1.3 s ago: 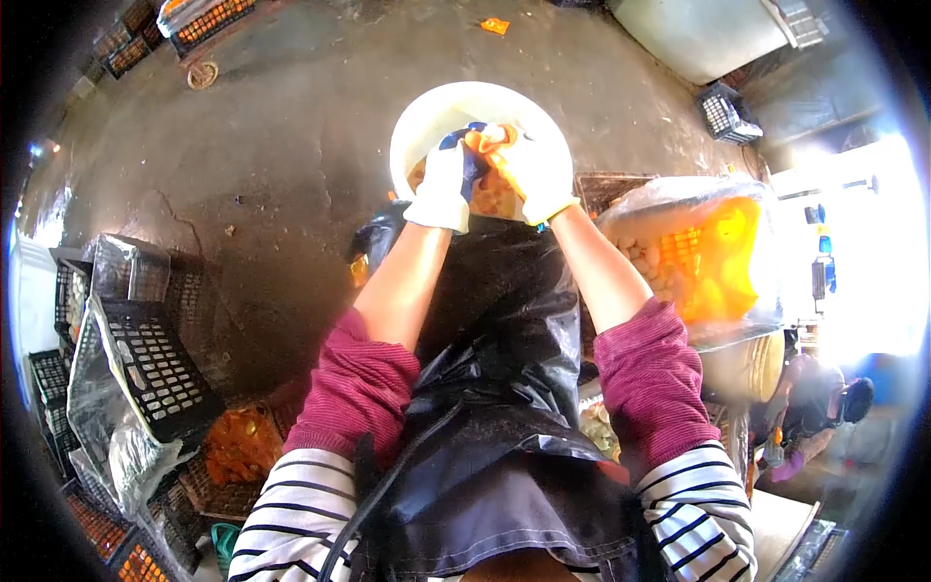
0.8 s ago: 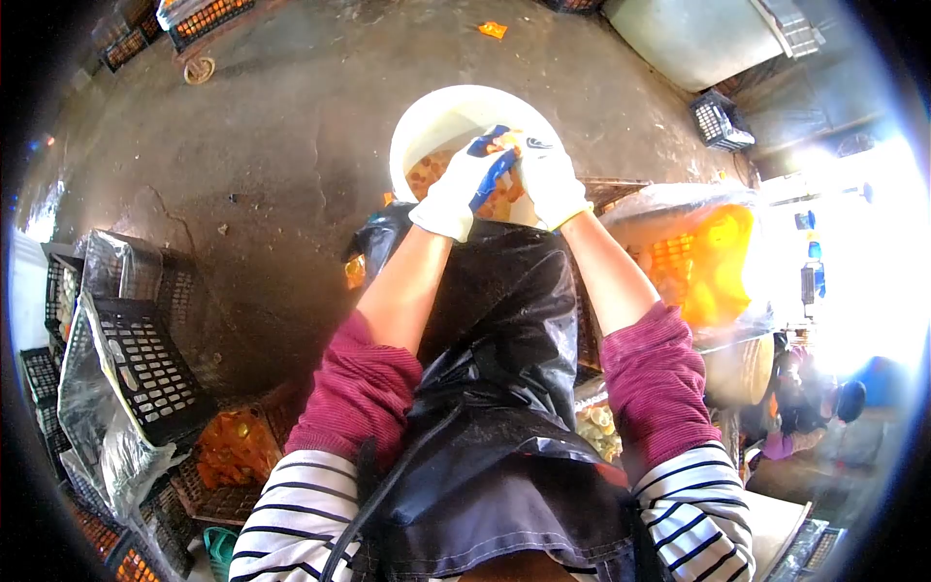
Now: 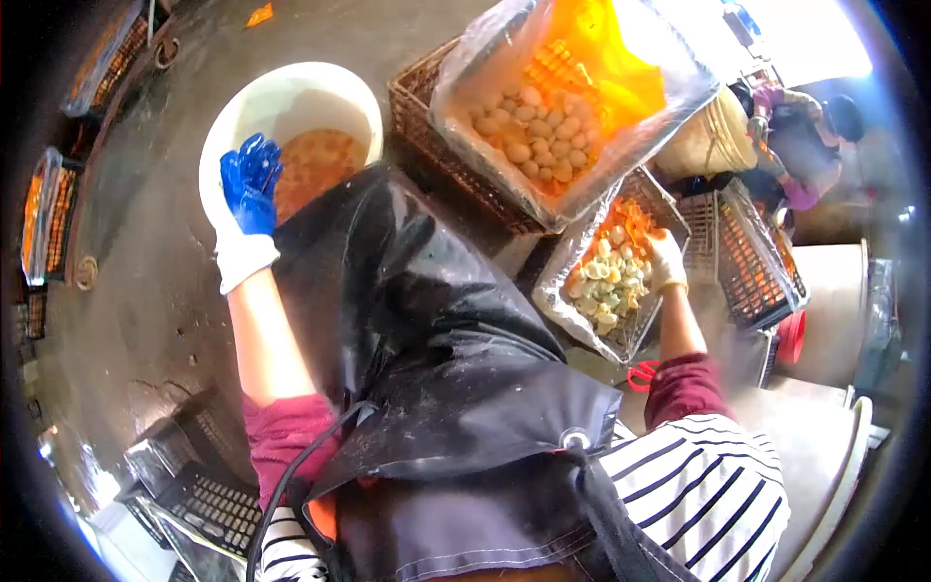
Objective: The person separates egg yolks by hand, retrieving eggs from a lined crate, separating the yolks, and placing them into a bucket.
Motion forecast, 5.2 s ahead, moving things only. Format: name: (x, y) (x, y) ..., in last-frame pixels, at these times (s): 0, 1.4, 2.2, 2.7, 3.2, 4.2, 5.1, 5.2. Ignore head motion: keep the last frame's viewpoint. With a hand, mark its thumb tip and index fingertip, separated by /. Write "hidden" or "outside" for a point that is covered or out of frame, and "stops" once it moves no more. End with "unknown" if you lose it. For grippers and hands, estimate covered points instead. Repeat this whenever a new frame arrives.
egg: hidden (323, 113) (251, 156) (253, 153) hidden hidden hidden hidden
left hand: (251, 159)/(256, 143) (280, 127)/(279, 112) (224, 158)/(239, 144) (222, 151)/(249, 136) (218, 157)/(250, 137) (257, 146)/(282, 136) (279, 135)/(274, 112) (276, 139)/(278, 122)
right hand: (642, 228)/(644, 229) (337, 106)/(321, 105) (266, 138)/(257, 130) (252, 191)/(241, 154) (607, 146)/(577, 132) (558, 265)/(564, 268) (276, 181)/(262, 167) (280, 178)/(273, 161)

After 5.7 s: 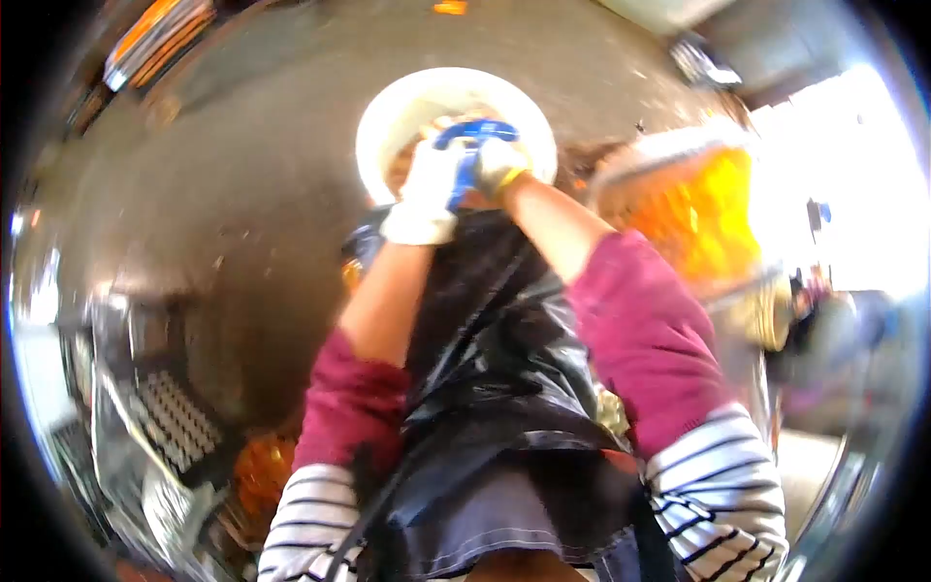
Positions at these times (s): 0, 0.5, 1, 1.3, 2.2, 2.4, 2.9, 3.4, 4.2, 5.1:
egg: hidden hidden hidden (647, 251) (599, 157) (654, 288) hidden hidden hidden hidden
egg: hidden hidden hidden hidden hidden hidden hidden (627, 241) (549, 130) (476, 144)
left hand: (471, 148)/(476, 129) (461, 122)/(471, 115) (491, 132)/(499, 135) (495, 138)/(504, 142) (488, 144)/(499, 139) (489, 139)/(500, 139) (499, 147)/(503, 144) (506, 160)/(508, 153) (493, 156)/(497, 154) (480, 151)/(473, 151)
right hand: (450, 171)/(435, 145) (625, 205)/(630, 203) (639, 257)/(632, 243) (648, 276)/(639, 259) (606, 148)/(588, 141) (656, 304)/(652, 283) (643, 271)/(642, 265) (628, 237)/(616, 244) (544, 136)/(544, 115) (479, 146)/(481, 129)

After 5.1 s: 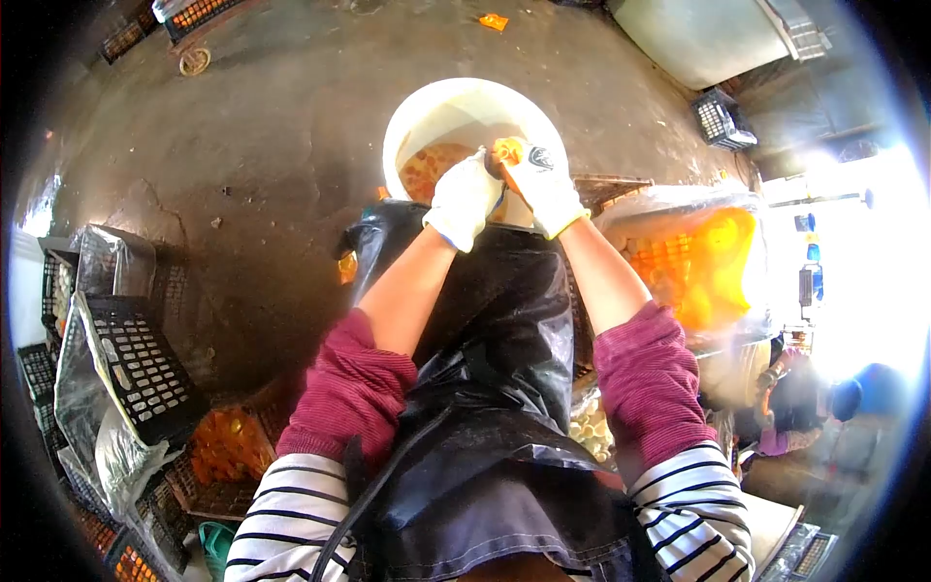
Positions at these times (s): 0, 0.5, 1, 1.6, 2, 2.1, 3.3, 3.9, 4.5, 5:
egg: (496, 159) (497, 163) (511, 155) (611, 262) hidden hidden hidden hidden hidden hidden
egg: hidden hidden hidden hidden hidden hidden (608, 200) (522, 168) (507, 152) (498, 163)
left hand: (500, 165)/(492, 164) (491, 157)/(493, 153) (504, 141)/(515, 160) (489, 132)/(500, 146) (515, 165)/(518, 166) (511, 168)/(514, 169) (522, 182)/(518, 183) (519, 180)/(513, 160) (510, 171)/(517, 168) (493, 150)/(507, 151)
right hand: (498, 161)/(504, 145) (529, 154)/(515, 145) (514, 157)/(507, 151) (632, 252)/(610, 248) (652, 398)/(652, 393) (650, 362)/(652, 355) (614, 202)/(615, 185) (541, 165)/(532, 154) (515, 142)/(507, 131) (500, 154)/(493, 147)

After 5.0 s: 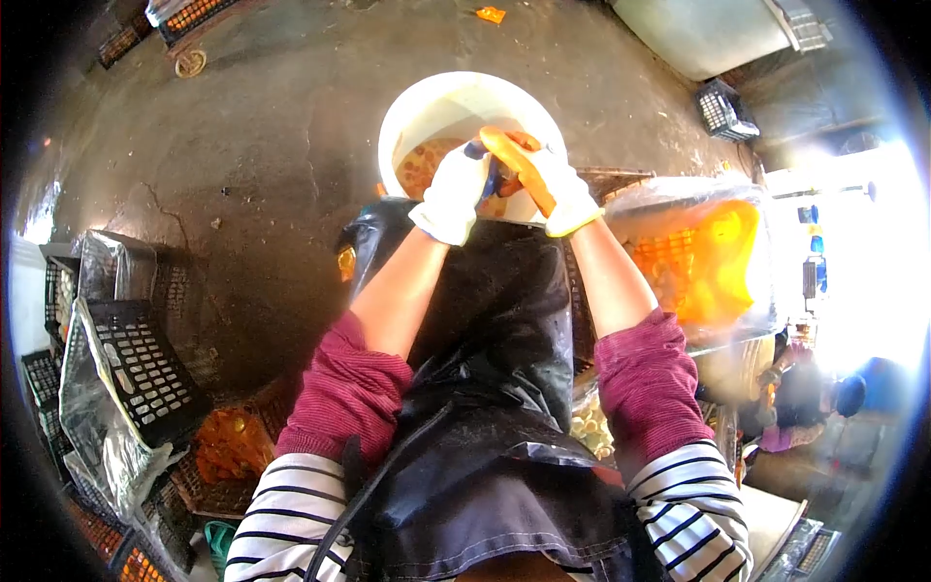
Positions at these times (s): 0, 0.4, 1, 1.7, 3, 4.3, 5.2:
egg: (495, 157) (628, 282) hidden hidden hidden hidden hidden
egg: hidden hidden hidden (636, 270) (505, 155) (500, 145) (638, 421)
left hand: (490, 144)/(504, 145) (500, 141)/(506, 145) (499, 155)/(506, 159) (523, 164)/(523, 163) (506, 144)/(513, 145) (503, 139)/(515, 150) (478, 133)/(494, 141)
right hand: (496, 149)/(489, 141) (636, 285)/(634, 254) (635, 310)/(636, 308) (630, 294)/(628, 278) (519, 154)/(505, 138) (510, 146)/(505, 144) (643, 404)/(642, 403)

